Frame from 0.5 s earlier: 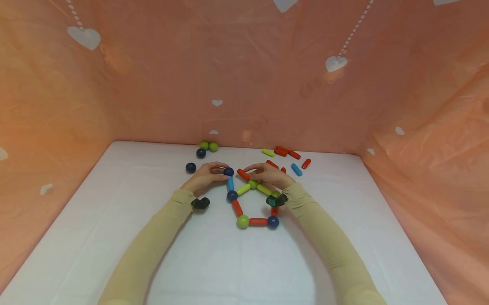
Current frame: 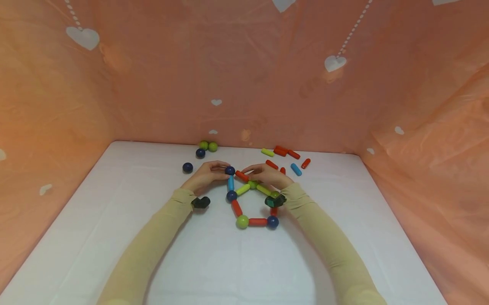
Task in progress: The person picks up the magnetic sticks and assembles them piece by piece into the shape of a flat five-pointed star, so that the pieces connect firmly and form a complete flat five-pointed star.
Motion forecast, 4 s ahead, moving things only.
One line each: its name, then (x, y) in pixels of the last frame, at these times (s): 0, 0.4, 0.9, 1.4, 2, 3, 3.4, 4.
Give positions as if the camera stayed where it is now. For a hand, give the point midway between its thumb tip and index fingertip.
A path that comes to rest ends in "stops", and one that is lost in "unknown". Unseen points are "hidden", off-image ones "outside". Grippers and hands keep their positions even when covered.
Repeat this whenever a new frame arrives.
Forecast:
red magnetic stick: (271, 164) (271, 164) (271, 164) (271, 164) (271, 164) (269, 168) (266, 171) (260, 177)
left hand: (226, 172) (228, 172) (225, 178) (227, 189) (220, 183) stops
right hand: (243, 176) (241, 177) (252, 181) (252, 183) (263, 166) (265, 167) (262, 171) (256, 177)

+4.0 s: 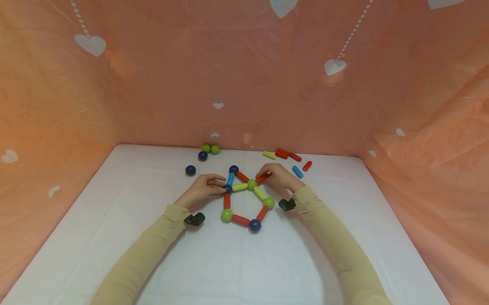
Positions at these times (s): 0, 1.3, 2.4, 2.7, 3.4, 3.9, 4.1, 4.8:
red magnetic stick: hidden (282, 175) (282, 189) (278, 195) (277, 195) (277, 195) (277, 195) (275, 190)
left hand: (222, 186) (222, 186) (222, 187) (222, 186) (222, 181) (226, 168) (228, 167) (224, 168)
right hand: (258, 179) (278, 174) (277, 190) (273, 196) (278, 189) (281, 202) (275, 208) (270, 201)

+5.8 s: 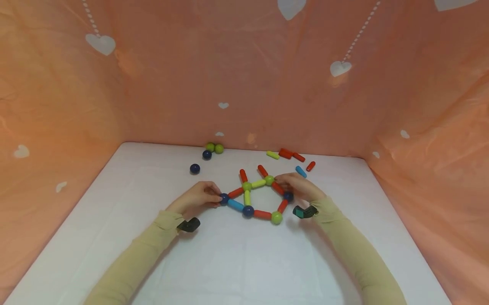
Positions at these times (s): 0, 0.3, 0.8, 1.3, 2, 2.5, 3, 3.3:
dark blue magnetic ball: (195, 169) (195, 169) (195, 169) (195, 169) (196, 169) (220, 172) (233, 176) (234, 176)
red magnetic stick: (243, 175) (241, 181) (241, 185) stops
left hand: (218, 198) (225, 208) (230, 215) (209, 182) (199, 168) (217, 170) (231, 173) (233, 174)

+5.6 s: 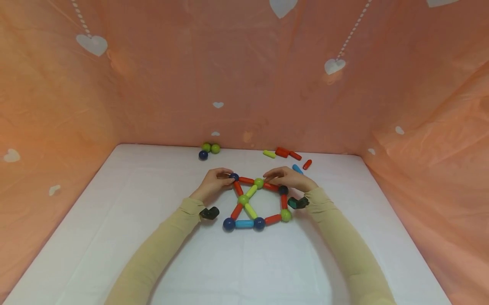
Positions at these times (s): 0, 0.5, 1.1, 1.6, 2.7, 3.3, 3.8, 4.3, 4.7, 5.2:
magnetic stick and ball frame: (258, 204) (258, 204) (256, 204) (247, 200) (246, 201) (246, 200) (246, 199) (245, 197) (241, 195) (240, 195)
dark blue magnetic ball: (235, 178) (235, 179) (236, 177) (243, 170) (243, 170) (243, 170) (243, 169) stops
red magnetic stick: (238, 189) (239, 189) (238, 187) (239, 179) (239, 179) (239, 179) (240, 178) (239, 176) stops
light blue magnetic stick: (297, 169) (297, 169) (297, 169) (297, 169) (296, 169) (296, 174) (289, 179) (272, 182) (269, 183) (268, 183)
right hand: (264, 181) (280, 190) (279, 195) (273, 204) (293, 169) (295, 173) (286, 178) (269, 182) (265, 183) (265, 183)

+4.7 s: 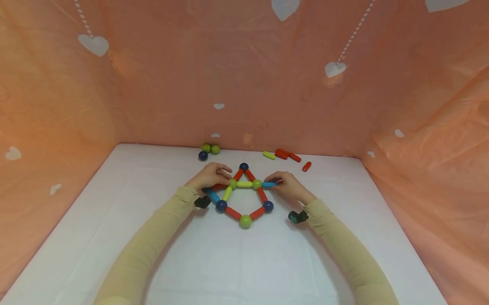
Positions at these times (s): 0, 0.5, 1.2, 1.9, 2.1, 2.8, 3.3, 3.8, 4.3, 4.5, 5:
red magnetic stick: (306, 166) (306, 166) (306, 166) (306, 168) (305, 171) (297, 181) (281, 200) stops
right hand: (265, 185) (265, 184) (299, 169) (302, 168) (302, 171) (292, 182) (276, 201) (275, 202) (283, 206) (276, 213) (268, 212)

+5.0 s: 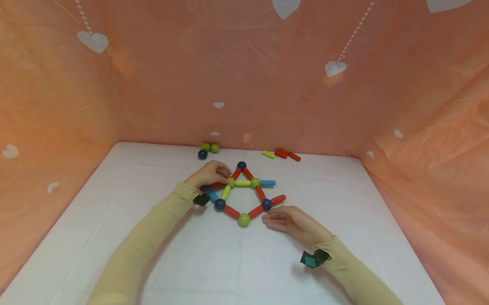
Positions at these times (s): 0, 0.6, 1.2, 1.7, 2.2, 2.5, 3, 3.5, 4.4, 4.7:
magnetic stick and ball frame: (243, 196) (247, 195) (250, 194) (250, 194) (251, 194) (253, 196) stops
dark blue magnetic ball: (241, 165) (222, 172) (218, 182) (218, 183) (216, 191) (220, 207) (228, 220) stops
red magnetic stick: (236, 174) (226, 181) (228, 191) (228, 192) (227, 197) (234, 208) (242, 217) stops
red magnetic stick: (248, 174) (234, 175) (231, 180) (231, 180) (228, 184) (228, 195) (232, 207) stops
light blue magnetic stick: (267, 183) (254, 169) (244, 167) (244, 167) (238, 169) (231, 176) (228, 186) stops
red magnetic stick: (278, 199) (272, 174) (262, 165) (262, 165) (254, 164) (243, 167) (237, 171) stops
left hand: (227, 179) (220, 189) (221, 194) (208, 175) (212, 184) (214, 200) (221, 211) (201, 168) (204, 154) (206, 162)
right hand: (268, 210) (274, 188) (276, 179) (282, 189) (281, 183) (276, 178) (271, 178) stops

